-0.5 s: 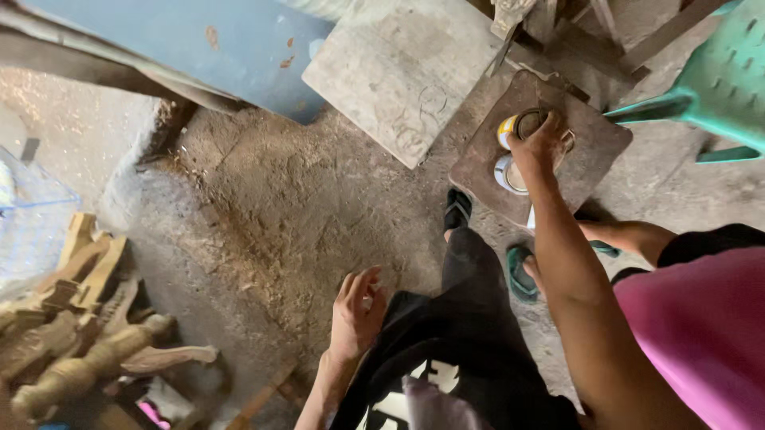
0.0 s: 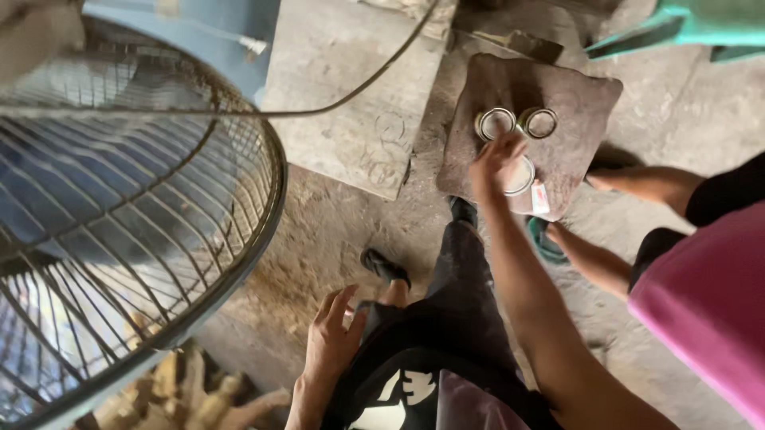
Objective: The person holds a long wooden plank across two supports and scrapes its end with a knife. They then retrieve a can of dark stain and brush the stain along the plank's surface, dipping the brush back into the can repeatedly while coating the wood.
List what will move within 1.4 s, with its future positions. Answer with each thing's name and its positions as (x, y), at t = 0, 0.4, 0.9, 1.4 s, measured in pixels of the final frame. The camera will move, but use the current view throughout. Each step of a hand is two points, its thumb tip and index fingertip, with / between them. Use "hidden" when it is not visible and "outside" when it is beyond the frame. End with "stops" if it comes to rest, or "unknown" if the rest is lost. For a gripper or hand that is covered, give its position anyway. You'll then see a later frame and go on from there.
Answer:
left hand: (363, 310)/(355, 285) (315, 288)/(315, 266) (387, 414)/(415, 403) outside
right hand: (468, 150)/(486, 119) (459, 192)/(476, 167) outside outside

